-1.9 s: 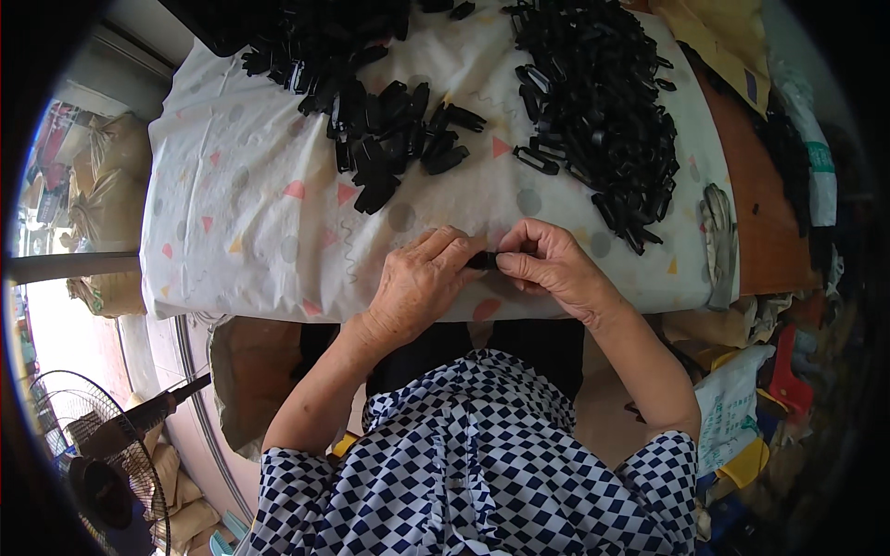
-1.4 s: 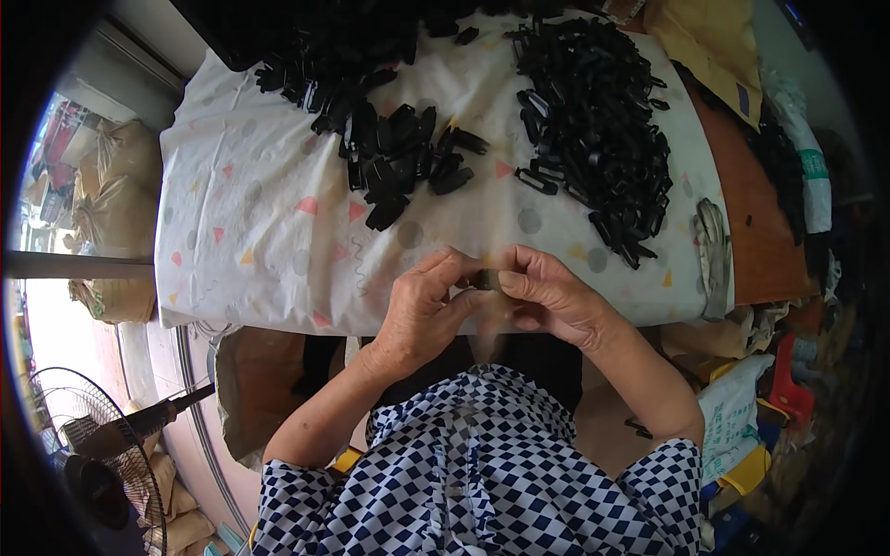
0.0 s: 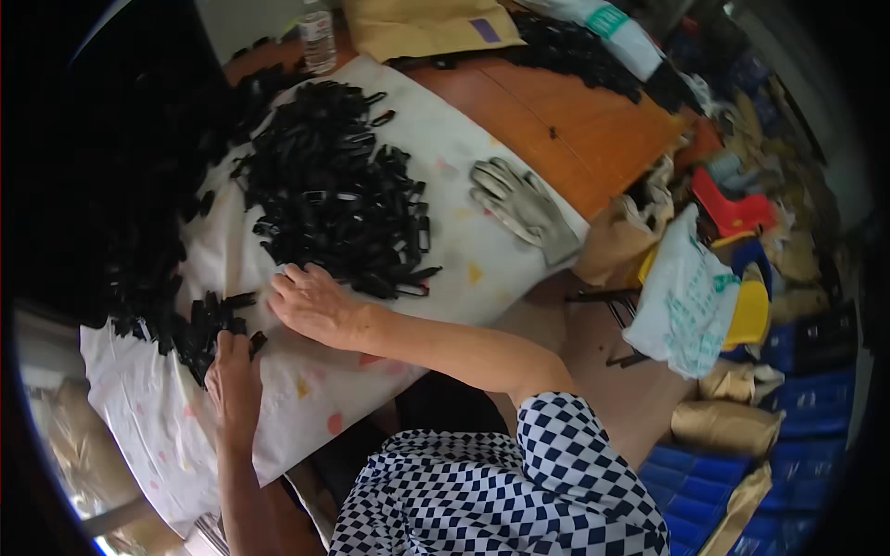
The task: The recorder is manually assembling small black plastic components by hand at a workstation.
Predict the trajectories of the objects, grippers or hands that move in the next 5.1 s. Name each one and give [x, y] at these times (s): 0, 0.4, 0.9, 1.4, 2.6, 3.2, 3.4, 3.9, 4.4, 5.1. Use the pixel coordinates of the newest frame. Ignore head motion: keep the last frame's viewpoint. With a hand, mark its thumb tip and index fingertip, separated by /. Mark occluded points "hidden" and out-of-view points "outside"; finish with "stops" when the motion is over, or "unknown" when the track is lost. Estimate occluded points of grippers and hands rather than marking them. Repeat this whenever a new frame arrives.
black plastic clip body: [256, 343] [267, 346] [272, 394] [292, 394] [297, 401] hidden hidden hidden hidden hidden
black plastic clip frame: [282, 270] [296, 324] [288, 382] [303, 386] [316, 394] hidden hidden hidden hidden hidden
black plastic clip body: [249, 321] [249, 321] [249, 321] [249, 321] [249, 321] [254, 314] [266, 311] [278, 351] [275, 365] [297, 386]
black plastic clip frame: hidden hidden hidden hidden hidden hidden hidden [301, 282] [322, 323] [336, 309]
black plastic clip frame: hidden hidden hidden [312, 270] [312, 270] [312, 270] [315, 270] [280, 283] [300, 315] [297, 327]
left hand: [258, 351]/[249, 342] [271, 357]/[256, 336] [294, 391]/[286, 374] [311, 396]/[298, 377] [309, 396]/[317, 374] [254, 332]/[245, 324] [263, 325]/[251, 315] [277, 356]/[273, 334] [279, 364]/[276, 357] [315, 389]/[296, 375]
right hand: [294, 306]/[293, 301] [294, 326]/[284, 320] [303, 376]/[299, 378] [310, 378]/[310, 376] [323, 385]/[310, 406] [365, 278]/[361, 277] [362, 271]/[358, 272] [303, 269]/[295, 263] [284, 272]/[286, 280] [340, 314]/[334, 302]

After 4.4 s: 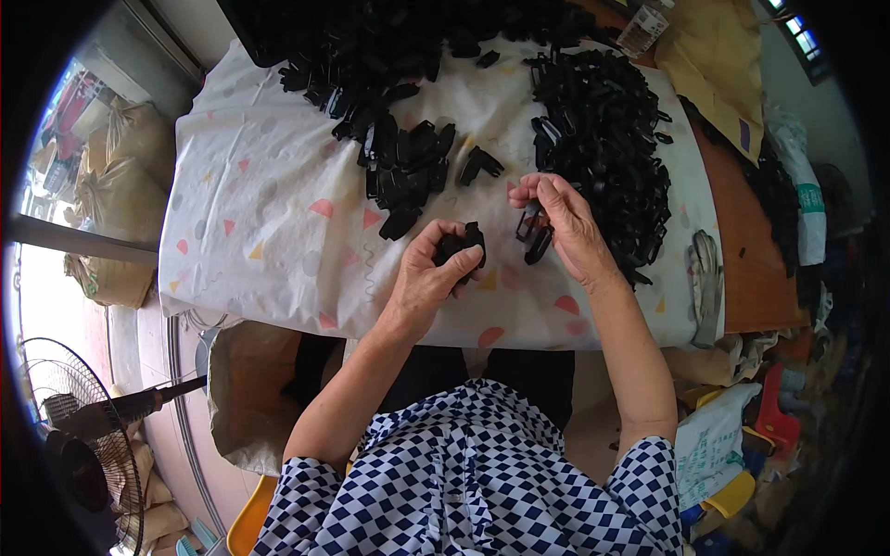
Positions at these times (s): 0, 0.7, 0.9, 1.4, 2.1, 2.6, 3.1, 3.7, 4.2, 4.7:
black plastic clip body: [466, 245] [465, 278] [468, 281] [472, 294] [457, 310] [399, 349] [276, 395] hidden hidden hidden
black plastic clip frame: [538, 245] [542, 241] [544, 254] [505, 294] [488, 309] [429, 355] [286, 390] hidden hidden hidden
black plastic clip frame: [528, 222] [514, 230] [514, 230] [514, 230] [514, 230] [514, 230] [514, 230] [510, 233] [459, 261] [439, 284]
black plastic clip body: hidden [397, 223] [397, 223] [397, 223] [397, 223] [397, 223] [397, 223] [390, 223] [401, 247] [406, 286]
left hand: [478, 248]/[467, 238] [482, 294]/[471, 268] [482, 294]/[478, 270] [483, 308]/[486, 283] [480, 326]/[473, 304] [420, 360]/[424, 343] [290, 392]/[283, 378] [396, 233]/[381, 218] [393, 253]/[391, 226] [417, 295]/[416, 268]
right hand: [549, 178]/[528, 183] [541, 247]/[547, 234] [546, 252]/[538, 238] [513, 293]/[507, 288] [492, 304]/[485, 306] [435, 357]/[417, 375] [451, 325]/[449, 292] [510, 246]/[511, 226] [453, 274]/[447, 257] [441, 288]/[433, 274]

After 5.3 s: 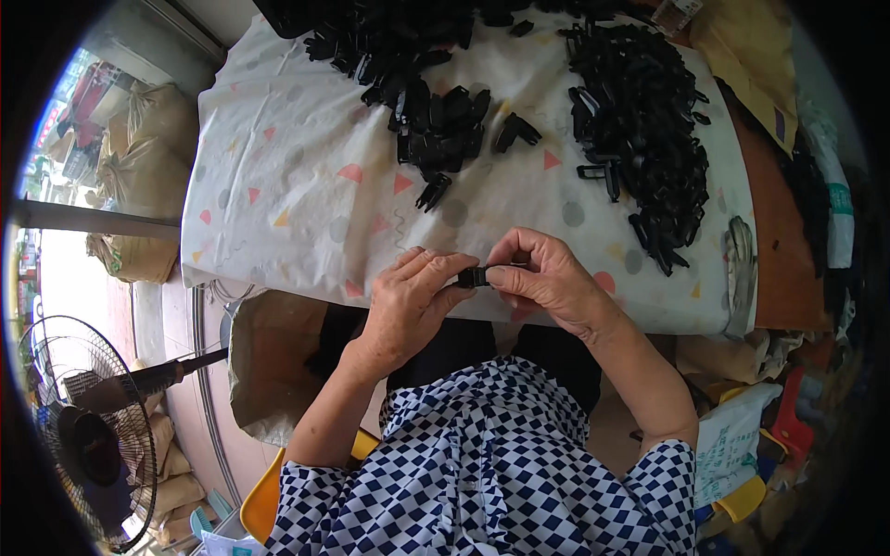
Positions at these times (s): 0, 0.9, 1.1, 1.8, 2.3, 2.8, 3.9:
black plastic clip frame: [492, 274] [544, 265] [528, 280] hidden hidden hidden hidden
black plastic clip body: [469, 278] [555, 252] [533, 244] hidden hidden hidden hidden
black plastic clip body: [432, 192] [432, 192] [432, 192] [438, 209] [480, 248] [502, 252] [469, 283]
black plastic clip frame: [592, 172] [592, 172] [592, 172] [590, 185] [520, 235] [533, 246] [476, 296]
left hand: [461, 291]/[468, 261] [544, 270]/[550, 262] [518, 251]/[523, 256] [447, 228]/[443, 193] [487, 264]/[485, 237] [499, 266]/[499, 243] [474, 303]/[479, 287]
right hand: [490, 271]/[491, 267] [551, 271]/[520, 291] [534, 287]/[521, 283] [588, 189]/[586, 153] [522, 229]/[529, 217] [535, 240]/[541, 233] [489, 292]/[450, 307]

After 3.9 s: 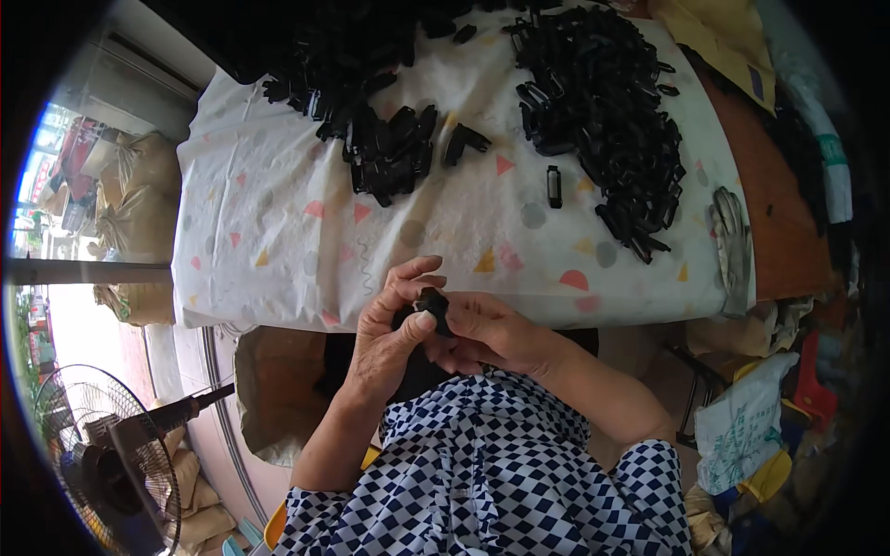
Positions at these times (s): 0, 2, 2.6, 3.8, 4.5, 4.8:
black plastic clip frame: [553, 186] [501, 262] [471, 285] hidden hidden hidden
black plastic clip body: hidden [481, 265] [454, 275] hidden hidden hidden
left hand: [433, 321]/[440, 304] [476, 276]/[480, 251] [459, 296]/[453, 272] [349, 189]/[366, 167] [415, 262]/[409, 236] [417, 272]/[412, 246]
right hand: [448, 308]/[416, 325] [502, 262]/[505, 259] [473, 276]/[448, 283] [620, 220]/[621, 209] [456, 229]/[463, 219] [448, 238]/[455, 227]

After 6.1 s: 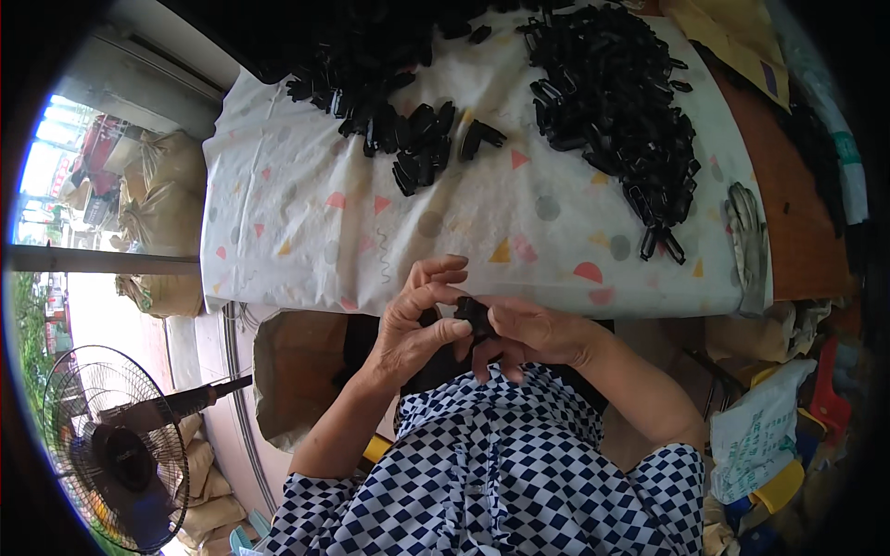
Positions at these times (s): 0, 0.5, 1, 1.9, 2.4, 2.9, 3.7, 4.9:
black plastic clip body: [466, 310] [358, 349] hidden hidden hidden hidden hidden hidden
black plastic clip frame: [481, 322] [376, 358] hidden hidden hidden hidden hidden hidden
black plastic clip body: hidden hidden hidden [406, 192] [425, 240] [460, 261] [473, 298] hidden
black plastic clip frame: hidden hidden hidden [566, 161] [469, 229] [483, 258] [489, 298] hidden
left hand: [472, 331]/[470, 306] [361, 356]/[367, 346] [370, 248]/[377, 226] [402, 199]/[400, 191] [439, 248]/[437, 225] [465, 278]/[465, 248] [473, 312]/[473, 287] [408, 172]/[389, 177]
right hand: [489, 308]/[459, 327] [396, 367]/[387, 355] [658, 269]/[644, 246] [577, 139]/[555, 131] [479, 223]/[468, 222] [486, 255]/[480, 253] [486, 292]/[493, 298] [628, 223]/[638, 207]

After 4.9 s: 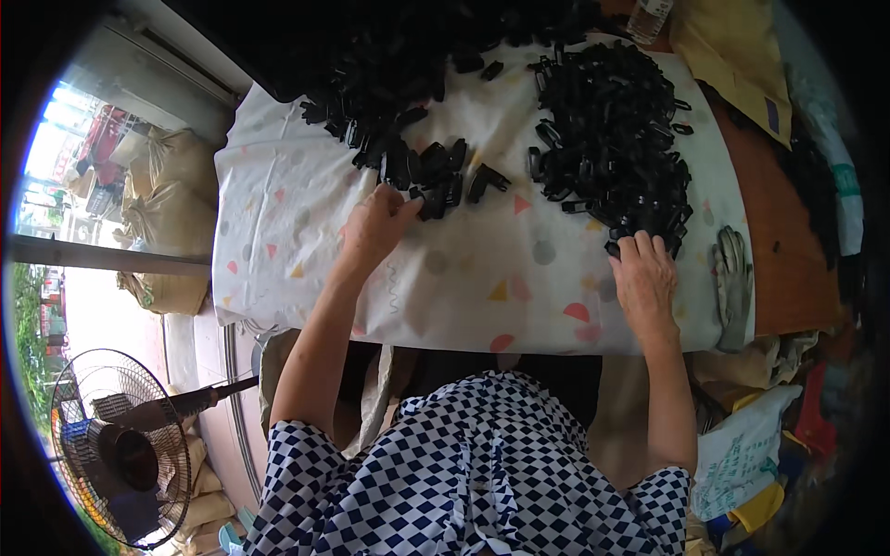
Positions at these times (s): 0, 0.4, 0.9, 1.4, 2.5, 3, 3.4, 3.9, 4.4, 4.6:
black plastic clip body: [405, 197] [422, 233] [454, 302] [479, 321] [412, 341] hidden hidden hidden hidden hidden
black plastic clip frame: [615, 249] [553, 280] [456, 306] [485, 323] [421, 351] hidden hidden hidden hidden hidden
black plastic clip frame: [657, 289] [657, 289] [657, 289] [657, 289] [657, 289] [657, 289] [659, 288] [591, 276] [487, 280] [482, 289]
black plastic clip body: hidden [444, 202] [444, 202] [444, 202] [444, 202] [444, 202] [444, 202] [434, 215] [461, 283] [458, 292]
left hand: [417, 205]/[399, 207] [428, 244]/[419, 233] [460, 314]/[463, 289] [477, 331]/[480, 312] [406, 342]/[421, 333] [325, 362]/[318, 349] [419, 217]/[439, 202] [428, 229]/[422, 217] [460, 295]/[460, 271] [457, 303]/[459, 280]
right hand: [618, 263]/[629, 250] [568, 261]/[552, 252] [478, 301]/[480, 298] [494, 317]/[500, 317] [426, 347]/[408, 360] [453, 366]/[447, 347] [653, 299]/[666, 275] [594, 284]/[600, 271] [493, 280]/[503, 272] [489, 293]/[495, 280]

